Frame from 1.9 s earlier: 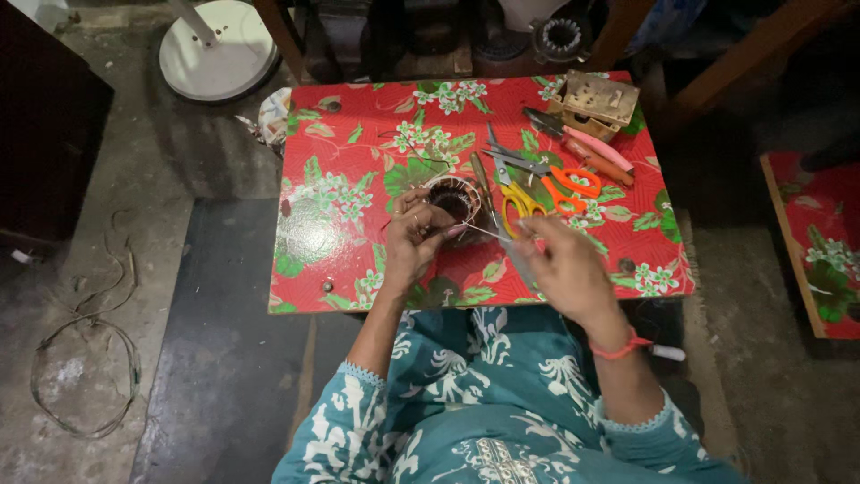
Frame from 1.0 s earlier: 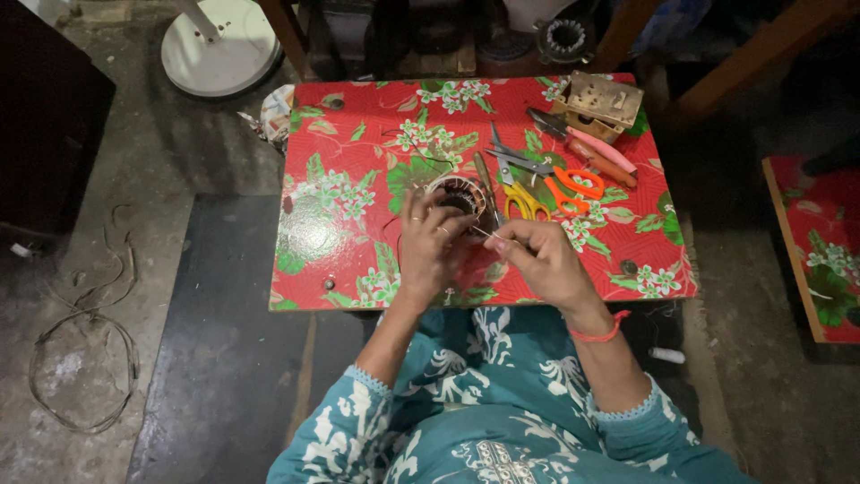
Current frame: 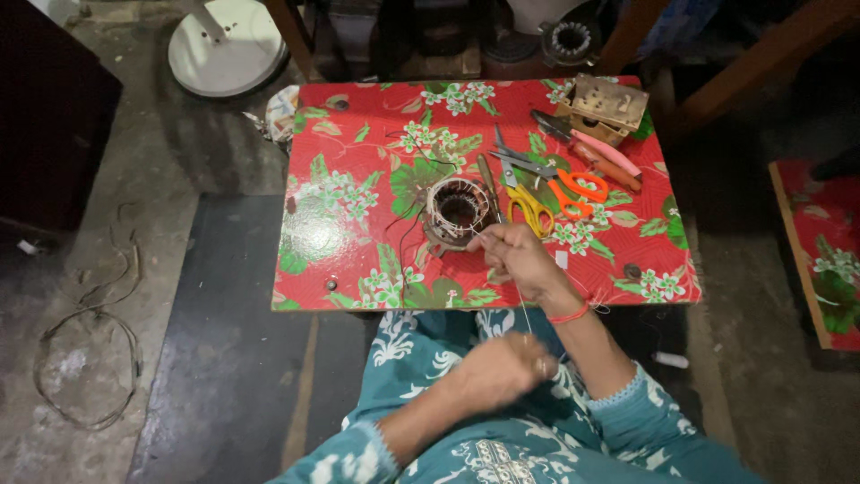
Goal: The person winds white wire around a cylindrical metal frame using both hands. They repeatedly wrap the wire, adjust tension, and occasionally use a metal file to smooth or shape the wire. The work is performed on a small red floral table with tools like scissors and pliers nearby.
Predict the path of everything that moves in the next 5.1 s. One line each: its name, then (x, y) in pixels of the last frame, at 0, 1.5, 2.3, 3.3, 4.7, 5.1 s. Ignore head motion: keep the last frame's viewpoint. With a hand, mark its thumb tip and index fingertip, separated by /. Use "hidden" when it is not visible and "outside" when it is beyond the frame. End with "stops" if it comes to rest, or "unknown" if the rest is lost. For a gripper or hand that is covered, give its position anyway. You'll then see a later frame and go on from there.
white binding wire: (516, 285) (468, 243) (478, 214) (463, 283) (477, 265) (475, 264)
left hand: (538, 378)/(543, 369) (457, 247)/(463, 229) (466, 246)/(462, 234) (461, 237)/(457, 239) stops
right hand: (479, 241)/(471, 251) (450, 267)/(448, 268) (483, 183)/(474, 202) (457, 339)/(477, 326) (525, 245)/(537, 241) (547, 244)/(550, 247)

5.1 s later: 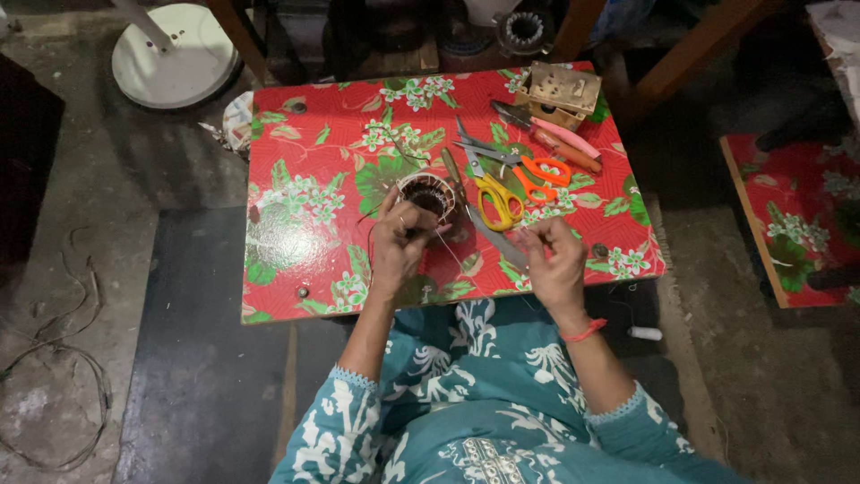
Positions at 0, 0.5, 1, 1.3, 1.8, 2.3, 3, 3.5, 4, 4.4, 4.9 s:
white binding wire: (454, 258) (457, 259) (459, 260) (458, 259) (457, 256) (453, 250) (456, 246) (462, 254) (461, 248) (466, 251) (473, 205)
right hand: (523, 234)/(527, 237) (487, 255)/(487, 253) (469, 258)/(472, 253) (471, 256)/(475, 255) (467, 259)/(471, 256) (459, 245)/(461, 240) (451, 229)/(449, 194) (454, 229)/(434, 216) (446, 202)/(439, 195) (432, 195)/(432, 191) (542, 147)/(543, 147)

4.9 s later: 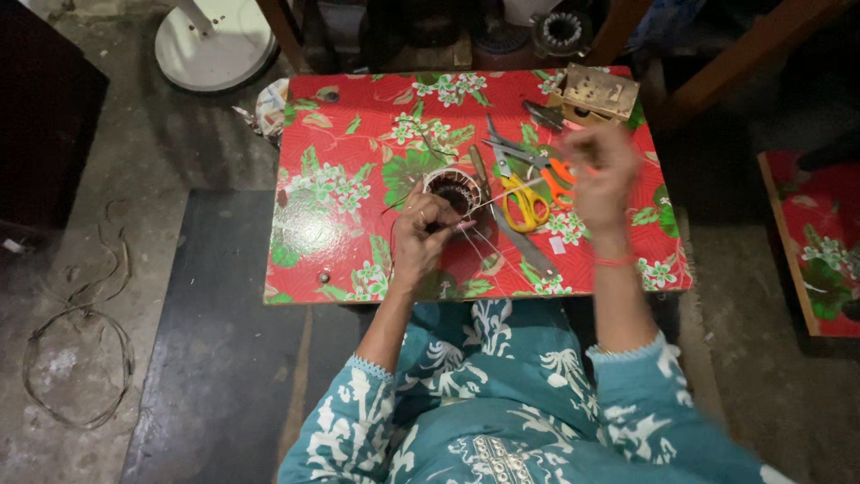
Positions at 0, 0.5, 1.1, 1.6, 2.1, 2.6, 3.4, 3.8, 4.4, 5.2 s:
white binding wire: (497, 202) (483, 241) (477, 245) (488, 247) (584, 226) (547, 211) (497, 221) (498, 220) (483, 218) (464, 217)
right hand: (573, 146)/(574, 146) (502, 216)/(506, 214) (487, 243)/(486, 236) (501, 263)/(482, 240) (674, 235)/(624, 221) (593, 207)/(595, 202) (518, 230)/(519, 245) (548, 188)/(535, 209) (487, 227)/(513, 236) (470, 209)/(490, 212)

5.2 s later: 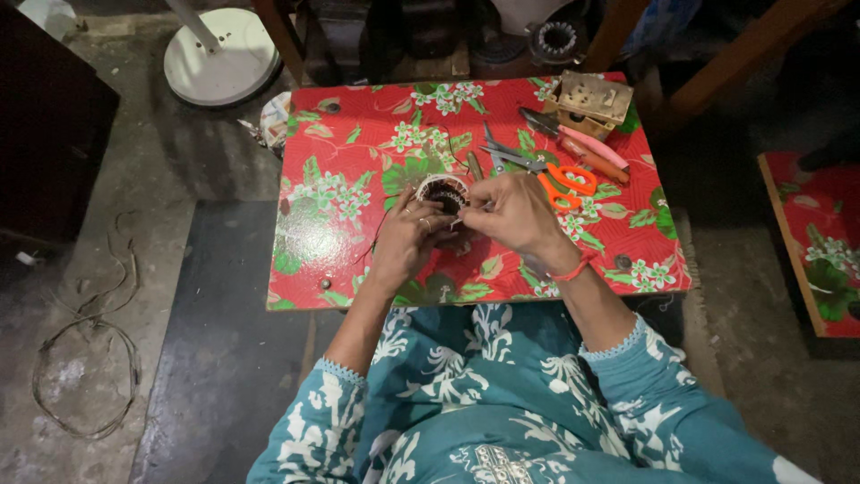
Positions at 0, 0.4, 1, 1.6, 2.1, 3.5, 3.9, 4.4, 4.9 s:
white binding wire: (458, 222) (459, 261) (469, 231) (475, 190) (458, 224) (467, 256) (469, 251) (500, 277) (507, 306)
right hand: (464, 214)/(484, 217) (455, 284)/(475, 298) (479, 231)/(510, 243) (468, 182)/(504, 184) (462, 228)/(484, 242) (462, 270)/(486, 287) (472, 267)/(490, 279) (464, 365)/(489, 360) (527, 263)/(521, 248)

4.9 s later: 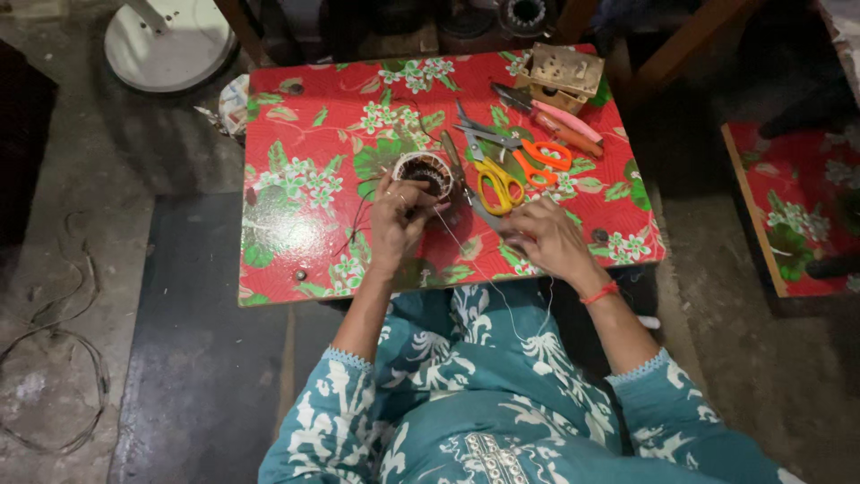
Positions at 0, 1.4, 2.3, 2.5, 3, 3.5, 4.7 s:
white binding wire: (492, 285) (481, 251) (477, 244) (476, 243) (490, 253) (488, 251) (456, 225)
right hand: (510, 241)/(503, 226) (487, 219)/(489, 215) (464, 203)/(468, 200) (458, 205)/(459, 185) (453, 198)/(433, 174) (461, 197)/(441, 193) (461, 214)/(474, 169)

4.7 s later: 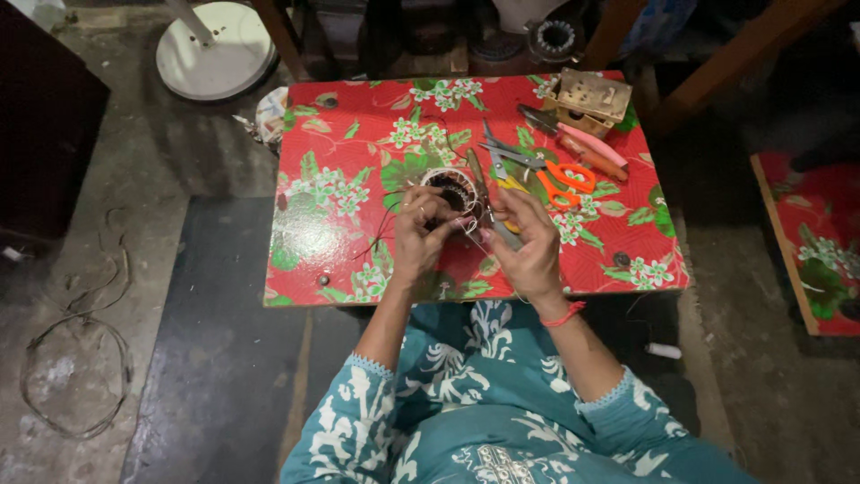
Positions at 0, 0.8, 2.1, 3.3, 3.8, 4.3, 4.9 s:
white binding wire: (478, 242) (468, 245) (652, 223) (480, 225) (476, 225) (485, 231) (471, 210)
right hand: (484, 231)/(499, 188) (465, 266)/(477, 223) outside (513, 197)/(504, 218) (476, 231)/(483, 232) (493, 245)/(507, 244) (481, 197)/(486, 196)

